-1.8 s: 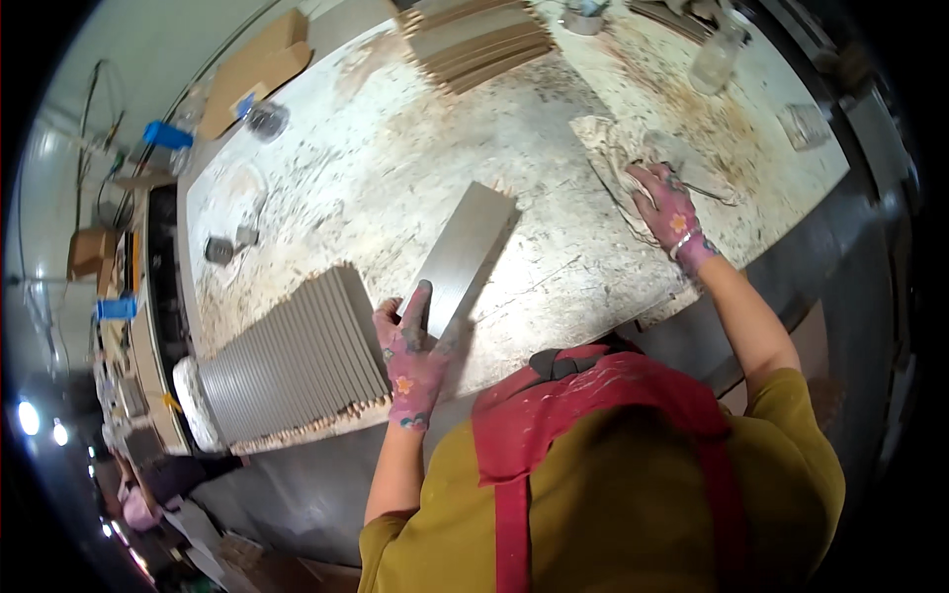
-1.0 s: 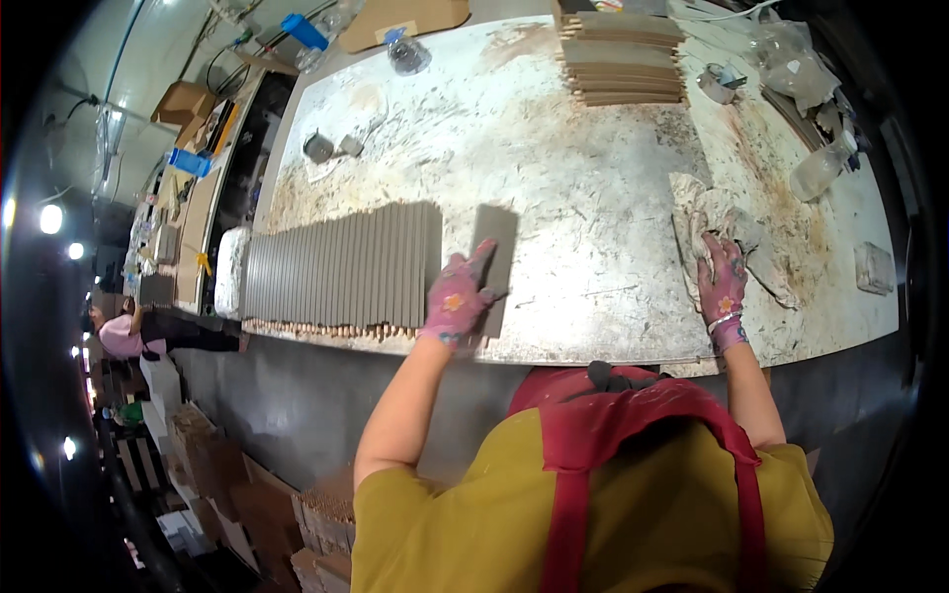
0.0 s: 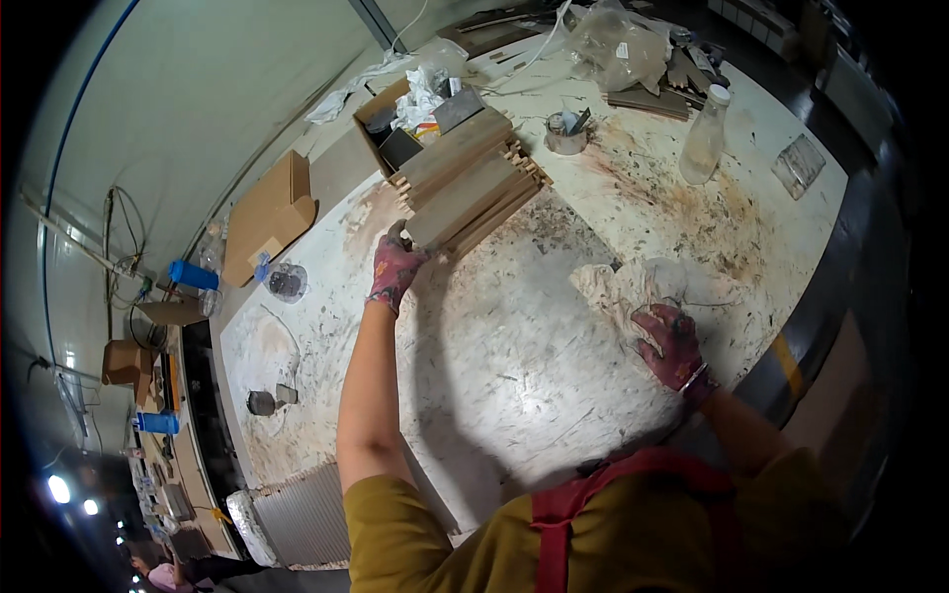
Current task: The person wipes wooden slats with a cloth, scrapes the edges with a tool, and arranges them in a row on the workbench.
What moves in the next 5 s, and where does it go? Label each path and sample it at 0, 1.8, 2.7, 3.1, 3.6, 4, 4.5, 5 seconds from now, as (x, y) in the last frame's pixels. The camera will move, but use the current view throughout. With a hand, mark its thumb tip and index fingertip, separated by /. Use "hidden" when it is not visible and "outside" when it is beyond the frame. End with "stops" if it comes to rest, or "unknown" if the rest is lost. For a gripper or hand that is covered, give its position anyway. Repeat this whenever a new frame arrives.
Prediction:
grey wooden slat with dowels: (463, 202) (584, 402) (543, 394) (522, 399) (468, 409) (440, 334) (433, 349) (427, 351)
stained off-white cloth: (641, 296) (541, 404) (660, 287) (651, 303) stops
small thin touch-up brush: hidden hidden hidden hidden hidden hidden (277, 403) (316, 409)
left hand: (431, 251)/(407, 224) (507, 432)/(547, 418) (508, 428)/(553, 424) (500, 459)/(512, 430) (420, 468)/(393, 441) (300, 440)/(295, 433) (284, 414)/(280, 418) (330, 408)/(326, 394)
right hand: (644, 347)/(639, 318) (566, 409)/(553, 387) (652, 309)/(646, 283) (584, 401)/(566, 383) (483, 383)/(468, 388) (453, 322)/(442, 329) (438, 335)/(430, 339) (435, 350)/(427, 348)

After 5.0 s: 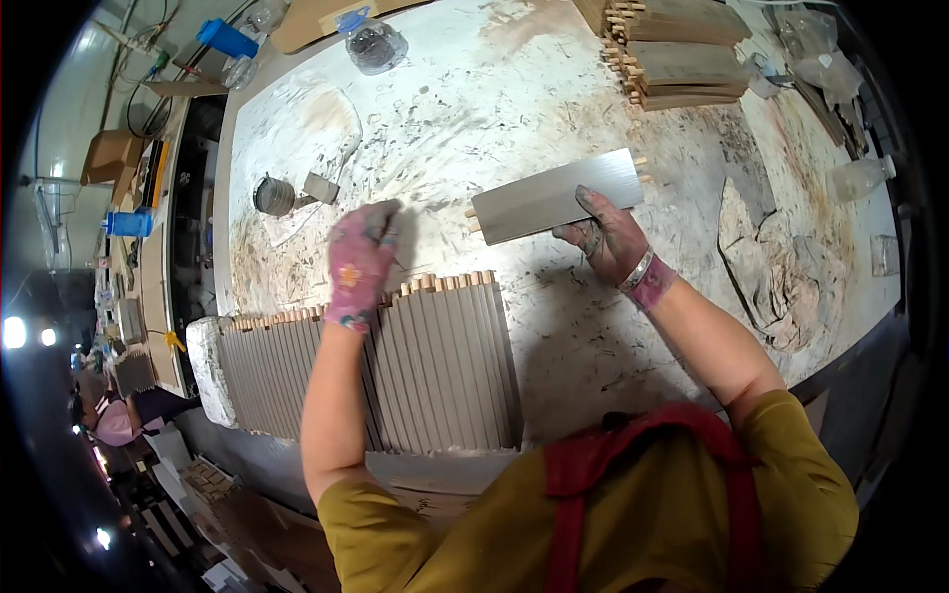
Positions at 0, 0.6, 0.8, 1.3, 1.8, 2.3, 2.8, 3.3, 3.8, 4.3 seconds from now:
grey wooden slat with dowels: (558, 196) (551, 198) (552, 199) (554, 197) (550, 198) (603, 212) (659, 281) (697, 372) (688, 338) (567, 328)
stained off-white cloth: (771, 270) (771, 270) (771, 270) (771, 270) (771, 270) (771, 270) (778, 276) (721, 271) (790, 247) (825, 286)
small thin touch-up brush: (391, 222) (457, 207) (454, 205) (453, 201) (300, 207) (301, 204) hidden hidden hidden hidden
left hand: (390, 227)/(390, 205) (446, 221)/(443, 212) (441, 223)/(439, 211) (430, 215)/(427, 208) (308, 215)/(299, 209) (437, 238)/(429, 203) (589, 309)/(574, 275) (654, 348)/(655, 338) (621, 331)/(619, 311) (556, 407)/(587, 385)
right hand: (583, 199)/(564, 193) (565, 218)/(561, 199) (576, 200)/(563, 194) (573, 214)/(565, 197) (584, 198)/(562, 195) (638, 225)/(609, 212) (763, 286)/(774, 255) (713, 332)/(710, 260) (797, 232)/(795, 204) (626, 358)/(609, 326)

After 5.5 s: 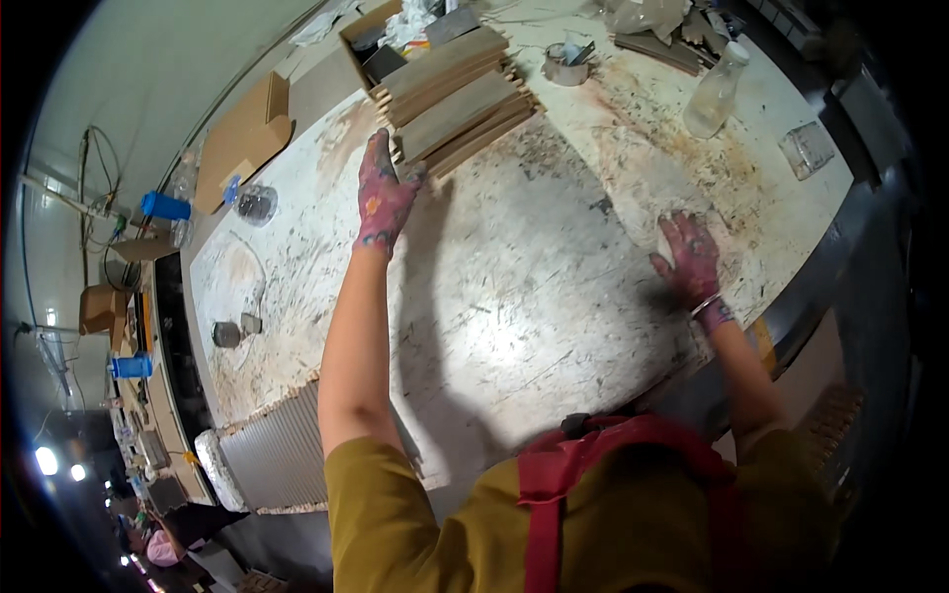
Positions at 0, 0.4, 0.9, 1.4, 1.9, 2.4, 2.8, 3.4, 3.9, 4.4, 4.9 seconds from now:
grey wooden slat with dowels: (457, 119) (464, 117) (465, 130) (534, 333) (520, 352) (519, 348) (518, 349) (535, 352) (546, 348) (516, 368) (498, 336)
stained off-white cloth: (667, 222) (667, 222) (668, 223) (557, 242) (565, 281) (573, 296) (635, 253) stops
left hand: (414, 173)/(380, 137) (430, 171)/(404, 141) (460, 185)/(410, 137) (533, 362)/(486, 309) (516, 389)/(454, 335) (511, 379)/(466, 325) (511, 388)/(480, 343) (474, 386)/(474, 361) (488, 375)/(483, 347) (476, 398)/(487, 380) (483, 378)/(481, 363)
right hand: (660, 253)/(667, 217) (653, 246)/(659, 211) (660, 243)/(664, 215) (583, 276)/(574, 253) (554, 320)/(533, 300) (536, 338)/(515, 316) (564, 347)/(530, 302) (538, 357)/(503, 339) (544, 357)/(511, 340) (565, 316)/(548, 275) (630, 103)/(632, 97)

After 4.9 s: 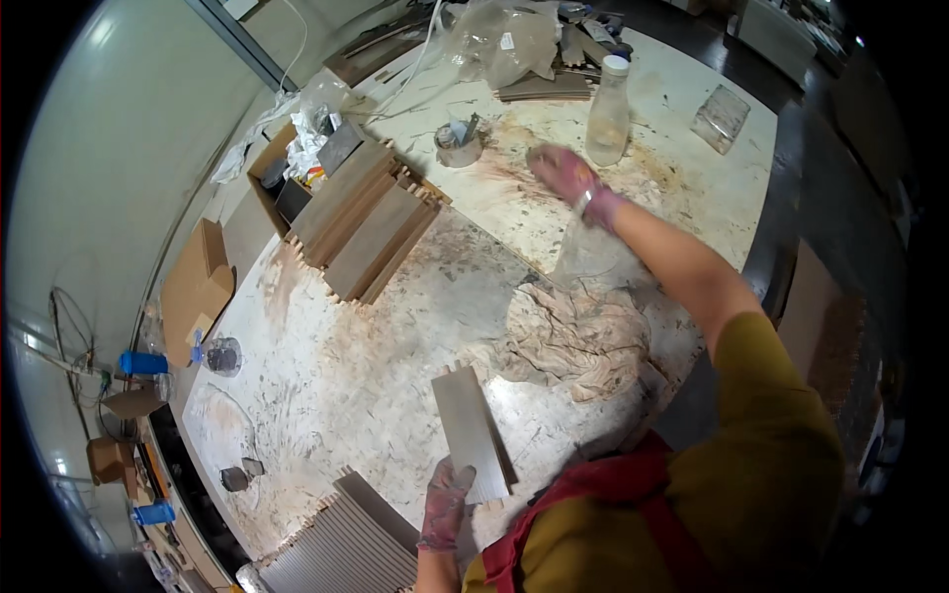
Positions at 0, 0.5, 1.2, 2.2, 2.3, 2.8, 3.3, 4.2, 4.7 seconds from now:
grey wooden slat with dowels: (470, 434) (486, 425) (477, 420) (445, 444) (444, 445) (450, 438) (444, 435) (441, 433) (444, 445)
flat metal scraper blade: (470, 129) (497, 117) (496, 271) (479, 463) (480, 461) (475, 470) (484, 455) stops
left hand: (472, 471)/(466, 458) (482, 462)/(484, 448) (496, 476)/(481, 446) (440, 460)/(456, 446) (440, 462)/(455, 447) (450, 465)/(462, 441) (447, 460)/(465, 440) (486, 459)/(457, 440) (453, 475)/(467, 452)
right hand: (527, 166)/(530, 157) (501, 109)/(501, 97) (519, 266)/(517, 259) (511, 451)/(504, 439) (510, 451)/(503, 438) (507, 452)/(496, 442) (515, 442)/(509, 431) (512, 438)/(498, 428) (511, 437)/(498, 425)

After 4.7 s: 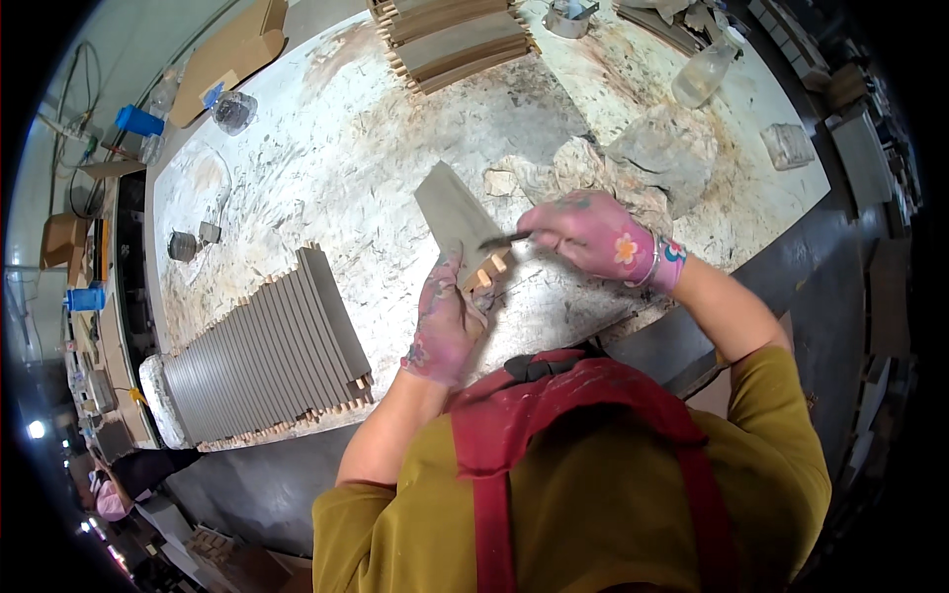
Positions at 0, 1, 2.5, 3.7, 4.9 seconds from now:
grey wooden slat with dowels: (461, 222) (512, 234) (481, 245) (496, 272) (485, 279)
flat metal scraper blade: (504, 239) (558, 186) (513, 242) hidden (503, 209)
left hand: (453, 262)/(480, 242) (496, 270)/(475, 213) (500, 262)/(476, 200) (503, 239)/(493, 191) (490, 241)/(496, 206)
right hand: (535, 245)/(525, 228) (551, 206)/(546, 197) (539, 252)/(523, 268) (536, 235)/(523, 248) (537, 240)/(518, 208)

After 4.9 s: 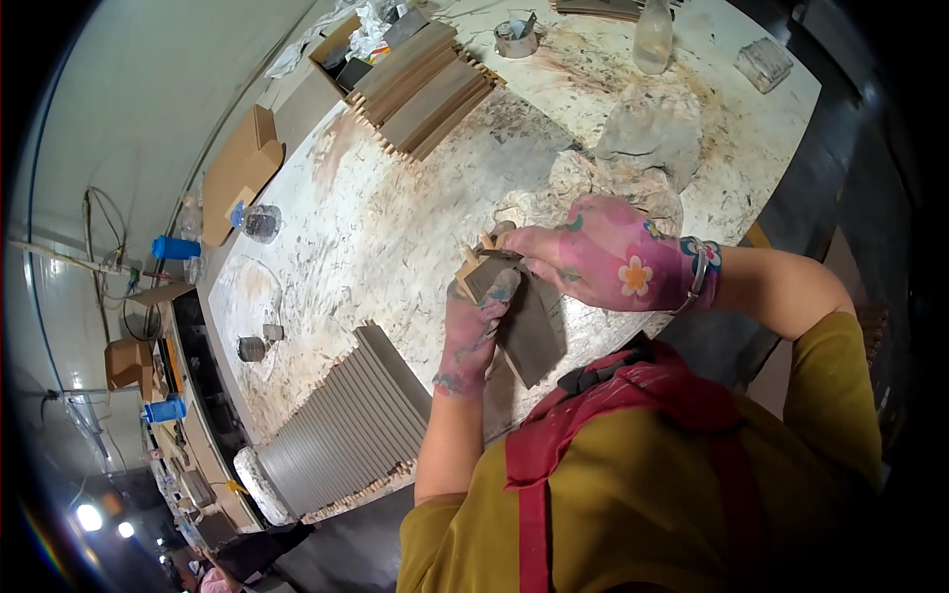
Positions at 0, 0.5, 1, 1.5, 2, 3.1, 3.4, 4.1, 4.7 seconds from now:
grey wooden slat with dowels: (513, 314) (518, 317) (524, 322) (524, 307) (461, 280) (491, 273) (496, 280) (500, 328) (497, 304)
stained off-white cloth: (620, 170) (620, 170) (620, 170) (620, 170) (620, 170) (620, 170) (620, 170) (535, 219) (510, 303)
flat metal scraper blade: (500, 254) (512, 256) (504, 268) (559, 206) (565, 236) (528, 26) hidden hidden hidden
left hand: (506, 281)/(503, 248) (509, 276)/(512, 254) (514, 276)/(516, 248) (509, 289)/(531, 267) (438, 267)/(462, 257) (483, 316)/(449, 289) (504, 352)/(462, 318) (514, 348)/(470, 319) (473, 368)/(503, 345)
right hand: (538, 270)/(512, 248) (547, 278)/(552, 243) (557, 271)/(521, 252) (582, 221)/(565, 202) (582, 251)/(572, 240) (533, 38)/(532, 33) (526, 24)/(521, 14) (515, 306)/(484, 291) (516, 358)/(477, 339)

